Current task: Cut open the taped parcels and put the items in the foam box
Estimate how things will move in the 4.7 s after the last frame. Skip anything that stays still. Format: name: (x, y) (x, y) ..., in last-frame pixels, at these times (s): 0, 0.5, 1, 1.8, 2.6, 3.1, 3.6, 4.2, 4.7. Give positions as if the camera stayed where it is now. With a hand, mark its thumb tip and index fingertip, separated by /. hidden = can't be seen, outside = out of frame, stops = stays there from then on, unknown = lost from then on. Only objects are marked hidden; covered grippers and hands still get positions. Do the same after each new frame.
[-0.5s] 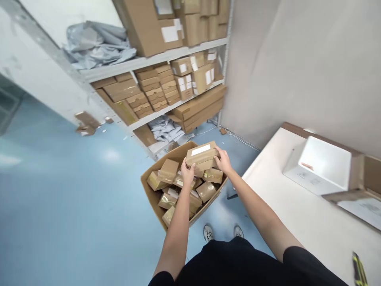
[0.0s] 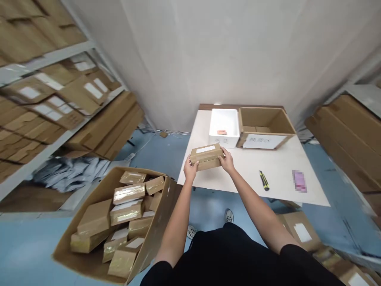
small taped cardboard parcel: (207, 156) (235, 166) (231, 162) (236, 163) (238, 163) (241, 165) stops
yellow and black utility knife: (264, 180) (264, 180) (264, 180) (264, 180) (264, 180) (264, 174) (241, 158) (246, 168) (262, 175)
left hand: (197, 161)/(189, 154) (230, 163)/(228, 153) (233, 172)/(226, 161) (237, 177)/(232, 163) (235, 170)/(235, 155) (242, 173)/(235, 158) (241, 172)/(236, 158) stops
right hand: (219, 157)/(220, 147) (245, 170)/(246, 169) (238, 172)/(239, 171) (241, 169)/(243, 162) (271, 175)/(273, 169) (262, 178)/(263, 176) (242, 163)/(239, 157) (245, 173)/(243, 166) (259, 180)/(262, 172)

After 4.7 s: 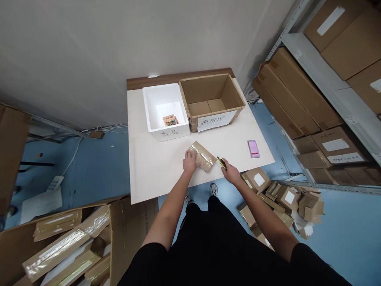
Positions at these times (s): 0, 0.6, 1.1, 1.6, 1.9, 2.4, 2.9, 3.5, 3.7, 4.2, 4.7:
small taped cardboard parcel: (202, 156) (197, 158) stops
yellow and black utility knife: (222, 163) (212, 150) (215, 160) (218, 159) (218, 161) (216, 159) (215, 157) (214, 158) (214, 159) (218, 158) (214, 166)
left hand: (204, 162)/(195, 151) (204, 168)/(204, 161) (202, 169)/(202, 160) (202, 170)/(202, 160) (202, 170)/(202, 160) (203, 170)/(202, 161) (202, 169)/(202, 161) (203, 171)/(202, 162) (203, 171)/(203, 162) (202, 162)/(201, 157) (200, 159)/(198, 150)
right hand: (221, 168)/(222, 158) (207, 158)/(213, 146) (215, 161)/(216, 163) (214, 160)/(221, 162) (215, 160)/(221, 164) (212, 160)/(219, 162) (212, 159)/(218, 160) (213, 161)/(218, 162) (213, 161)/(217, 162) (216, 157)/(219, 163) (214, 169)/(213, 164)

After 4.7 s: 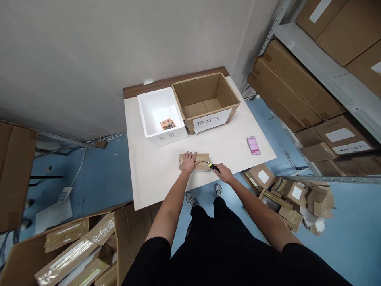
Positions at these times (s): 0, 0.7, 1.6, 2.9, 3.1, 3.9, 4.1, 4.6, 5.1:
yellow and black utility knife: (214, 167) (214, 167) (204, 143) (209, 160) (209, 162) (212, 167) (210, 165) stops
left hand: (199, 161)/(196, 152) (200, 161)/(196, 154) (195, 171)/(191, 163) (197, 173)/(196, 162) (197, 173)/(196, 163) (196, 167)/(194, 154) (198, 163)/(193, 154) (200, 163)/(194, 157) (199, 165)/(193, 158)
right hand: (214, 170)/(213, 165) (215, 171)/(216, 167) (199, 147)/(206, 144) (206, 164)/(212, 165) (207, 164)/(213, 166) (212, 162)/(211, 168) (211, 167)/(209, 166) (211, 168)/(210, 163) (207, 166)/(212, 164)

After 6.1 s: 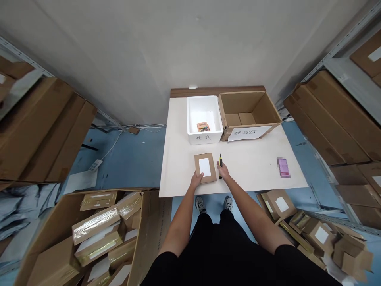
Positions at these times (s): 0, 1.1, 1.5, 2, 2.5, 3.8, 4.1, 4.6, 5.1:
small taped cardboard parcel: (205, 168) (221, 164) (222, 164) (222, 164) (223, 164) (217, 164) (215, 166) stops
yellow and black utility knife: (220, 165) (227, 159) (222, 155) (221, 156) (230, 170) (231, 156) (229, 155) (235, 167) (234, 167)
left hand: (204, 172)/(200, 169) (222, 172)/(216, 156) (222, 172)/(217, 157) (222, 171)/(217, 156) (222, 171)/(216, 156) (225, 174)/(225, 166) (224, 174)/(224, 165) (224, 177)/(223, 163) (223, 178)/(222, 164)
right hand: (213, 166)/(212, 164) (224, 162)/(225, 157) (223, 158)/(223, 155) (220, 163)/(222, 157) (231, 177)/(231, 171) (227, 163)/(232, 157) (225, 162)/(230, 156) (234, 166)/(233, 168) (231, 170)/(236, 171)

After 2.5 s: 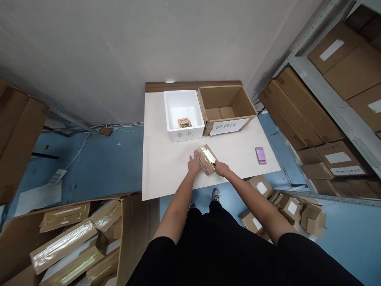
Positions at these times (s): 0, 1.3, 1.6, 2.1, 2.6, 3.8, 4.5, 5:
small taped cardboard parcel: (207, 159) (201, 160) (200, 162) stops
yellow and black utility knife: (214, 164) (215, 150) (213, 150) (219, 161) (218, 161) (218, 166) (236, 167) (215, 156)
left hand: (207, 166)/(200, 152) (210, 169)/(209, 161) (209, 169)/(208, 161) (209, 171)/(208, 159) (208, 173)/(206, 159) (207, 160)/(204, 153) (207, 159)/(203, 154) (202, 161)/(196, 155)
right hand: (215, 171)/(215, 165) (211, 158)/(215, 152) (209, 158)/(213, 151) (218, 160)/(217, 162) (216, 164)/(220, 164) (217, 169)/(217, 164) (233, 167)/(235, 167) (210, 156)/(215, 156)

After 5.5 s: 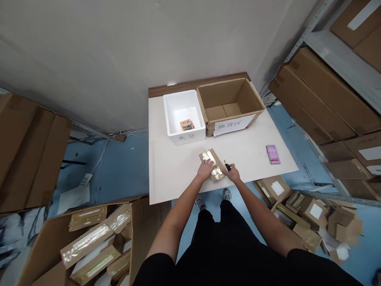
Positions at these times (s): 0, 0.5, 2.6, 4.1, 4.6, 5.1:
small taped cardboard parcel: (212, 165) (200, 162) (201, 163) (195, 166) (198, 166) (198, 172)
yellow and black utility knife: (227, 166) (215, 152) hidden (238, 165) stops
left hand: (211, 169)/(217, 166) (207, 173)/(206, 161) (207, 160)/(205, 155) (190, 166)/(188, 163) (191, 173)/(193, 167) (199, 187)/(196, 175)
right hand: (220, 167)/(228, 164) (212, 155)/(216, 153) unknown

